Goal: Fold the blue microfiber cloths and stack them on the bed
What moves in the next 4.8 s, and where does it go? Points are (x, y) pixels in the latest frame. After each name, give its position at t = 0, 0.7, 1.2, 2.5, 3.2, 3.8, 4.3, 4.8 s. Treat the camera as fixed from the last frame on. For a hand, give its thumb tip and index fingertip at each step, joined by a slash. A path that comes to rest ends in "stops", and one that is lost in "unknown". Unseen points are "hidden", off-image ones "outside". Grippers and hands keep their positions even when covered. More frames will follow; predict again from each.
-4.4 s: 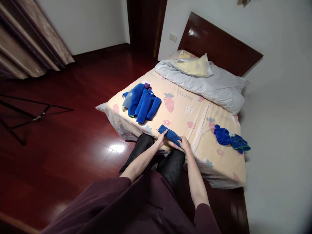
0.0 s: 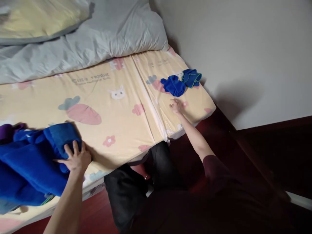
teal-blue microfiber cloth: (65, 142) (71, 145) stops
royal blue microfiber cloth: (174, 85) (175, 85) (161, 144) outside (116, 226) (129, 217) (151, 155) (142, 113)
left hand: (88, 152)/(85, 141) (148, 185)/(155, 173) (156, 174)/(159, 163) outside outside outside (36, 177)/(29, 179) outside/(8, 150)

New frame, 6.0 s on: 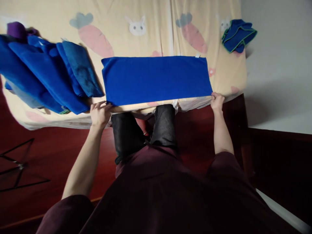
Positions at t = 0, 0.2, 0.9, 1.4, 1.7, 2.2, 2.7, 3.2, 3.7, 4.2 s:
royal blue microfiber cloth: (158, 79) (157, 79) (161, 71) stops
left hand: (109, 107)/(112, 106) (117, 99)/(115, 97) (136, 88)/(134, 79) (135, 87)/(133, 79) (137, 88)/(134, 79) (119, 86)/(113, 77) (104, 65)/(106, 64) (115, 66)/(112, 59) (119, 70)/(111, 62) (119, 69)/(112, 61)
right hand: (212, 97)/(209, 94) (206, 91)/(203, 90) (144, 89)/(133, 84) (189, 83)/(188, 73) (198, 80)/(198, 72) (199, 79)/(197, 72) (199, 79)/(197, 71) (199, 79)/(197, 73) (199, 79)/(198, 74) (160, 72)/(157, 65)

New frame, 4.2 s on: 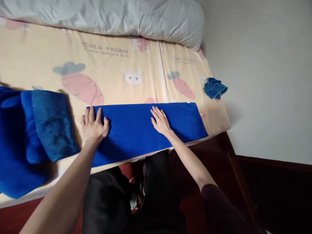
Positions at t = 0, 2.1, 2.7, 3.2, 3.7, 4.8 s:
left hand: (109, 117)/(101, 108) (138, 192)/(138, 189) (142, 195)/(142, 190) unknown
right hand: (155, 118)/(153, 110) (161, 179)/(157, 179) (163, 157)/(162, 149) (159, 158)/(161, 146) (160, 157)/(160, 146) (157, 158)/(159, 146)

